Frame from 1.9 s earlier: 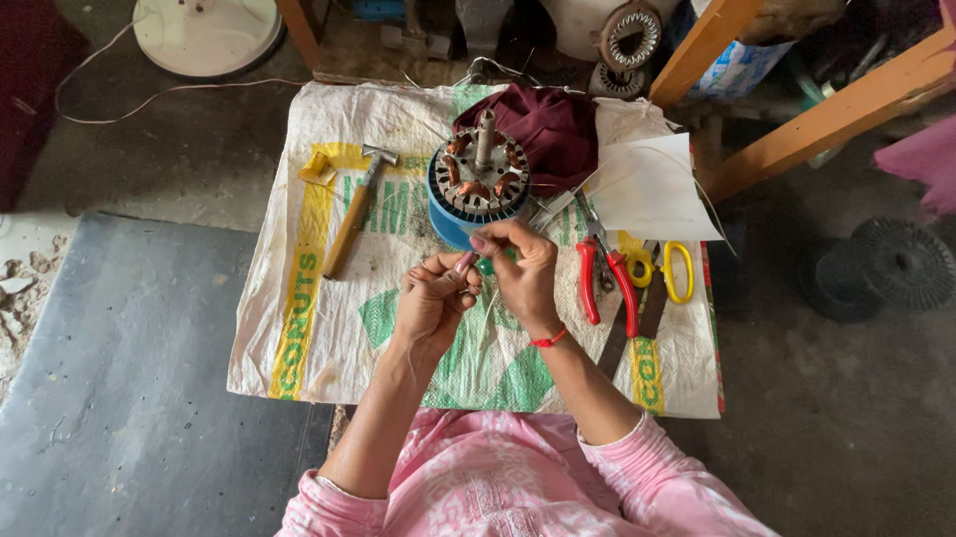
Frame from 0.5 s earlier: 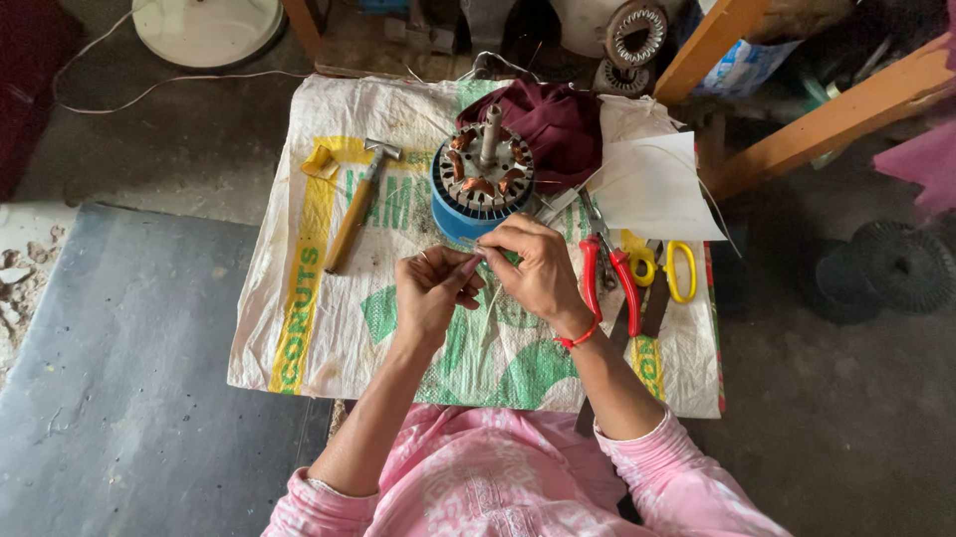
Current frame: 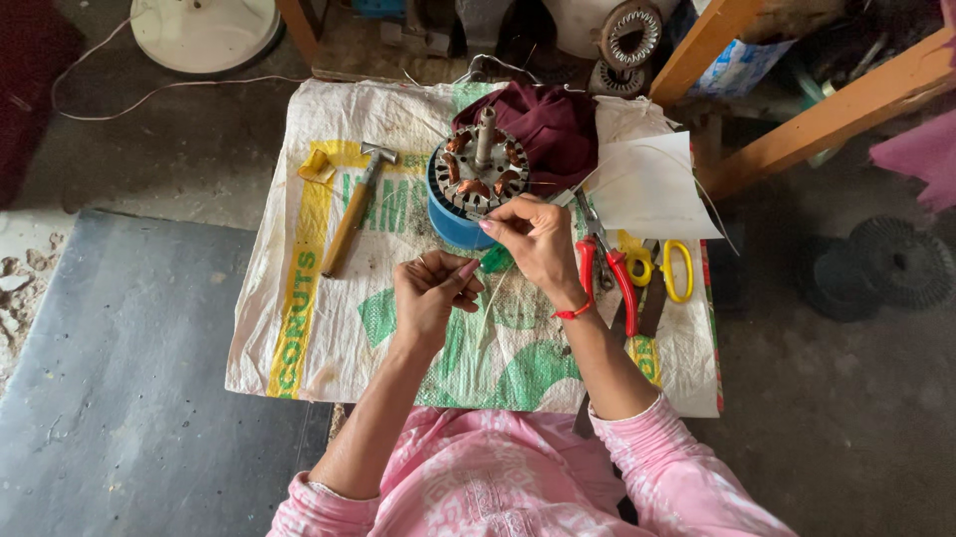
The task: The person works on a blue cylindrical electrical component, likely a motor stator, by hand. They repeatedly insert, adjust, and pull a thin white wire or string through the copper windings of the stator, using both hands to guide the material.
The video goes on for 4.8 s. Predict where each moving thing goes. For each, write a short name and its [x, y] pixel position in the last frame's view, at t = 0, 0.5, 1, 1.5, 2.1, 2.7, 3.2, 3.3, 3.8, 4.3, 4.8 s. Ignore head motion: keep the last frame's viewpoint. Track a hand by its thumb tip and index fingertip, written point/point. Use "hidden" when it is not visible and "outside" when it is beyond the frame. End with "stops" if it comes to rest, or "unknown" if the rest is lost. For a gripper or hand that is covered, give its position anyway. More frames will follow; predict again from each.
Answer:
small flat grey scraper blade: [482, 219] [483, 215] [479, 239] [511, 206] [485, 215] [497, 220] [467, 244] [474, 224] [474, 247] [495, 224] [478, 217]
left hand: [470, 263]/[473, 267] [471, 263]/[473, 267] [468, 263]/[471, 267] [447, 280]/[458, 257] [463, 278]/[460, 270] [456, 264]/[463, 260] stops
right hand: [483, 224]/[486, 223] [484, 218]/[487, 218] [479, 236]/[481, 234] [512, 213]/[515, 219] [484, 218]/[487, 215] [500, 226]/[504, 227] [476, 238]/[475, 238] [478, 224]/[480, 228] [478, 242]/[480, 243] [500, 232]/[505, 236] [473, 222]/[478, 220]

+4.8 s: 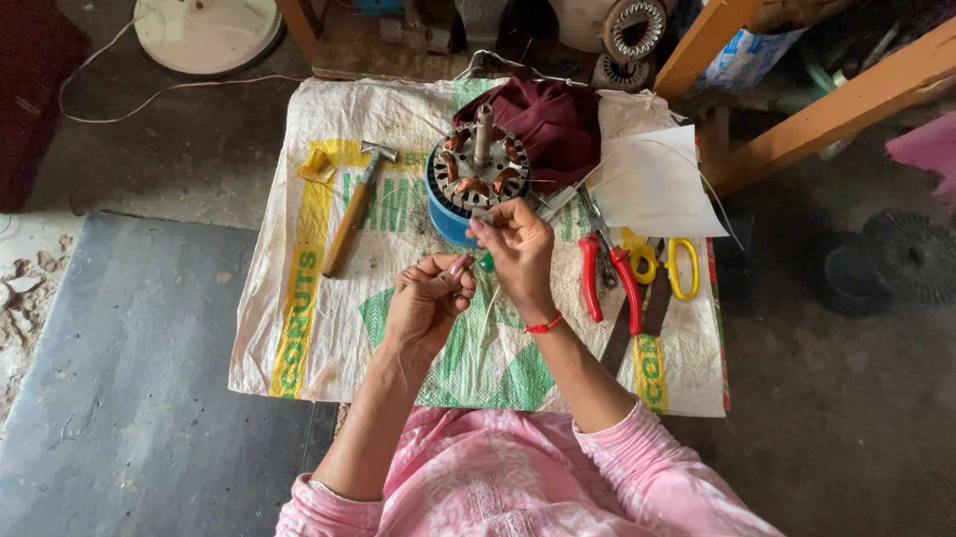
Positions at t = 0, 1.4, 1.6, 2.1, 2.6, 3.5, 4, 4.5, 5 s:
small flat grey scraper blade: [480, 218] [474, 254] [473, 254] [474, 236] [474, 255] [510, 224] [543, 215] stops
thin stator lead wire: [471, 248] [472, 257] [472, 257] [474, 252] [474, 259] [480, 257] [489, 229] stops
left hand: [457, 266]/[464, 262] [459, 264]/[462, 266] [461, 265]/[464, 268] [466, 265]/[468, 268] [465, 269]/[468, 271] [465, 278]/[471, 285] [438, 206]/[448, 204] [452, 214]/[450, 165] [459, 221]/[440, 167]
right hand: [474, 223]/[479, 221] [477, 250]/[478, 246] [475, 250]/[475, 246] [479, 235]/[483, 235] [479, 250]/[481, 246] [522, 232]/[526, 238] [539, 223]/[540, 234] stops

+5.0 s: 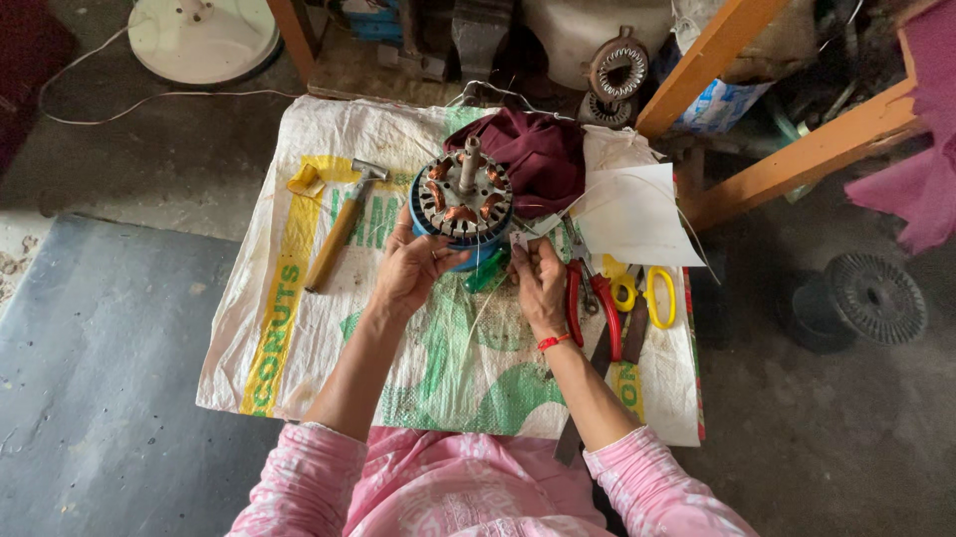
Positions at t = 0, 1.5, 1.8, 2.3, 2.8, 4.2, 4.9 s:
small flat grey scraper blade: [518, 240] [529, 240] [525, 238] [520, 239] [520, 239] [448, 264] [450, 256]
thin stator lead wire: [478, 254] [457, 266] hidden hidden hidden [449, 276] [446, 283]
left hand: [443, 242]/[426, 189] [454, 282]/[447, 268] [442, 297]/[431, 259] [460, 221]/[469, 206] [470, 222]/[474, 210] [442, 292]/[451, 290] [436, 311]/[446, 304]
right hand: [516, 248]/[518, 259] [526, 244]/[522, 255] [522, 245]/[518, 256] [518, 246]/[518, 259] [517, 247]/[517, 256] [450, 260]/[451, 256] [450, 255]/[448, 250]

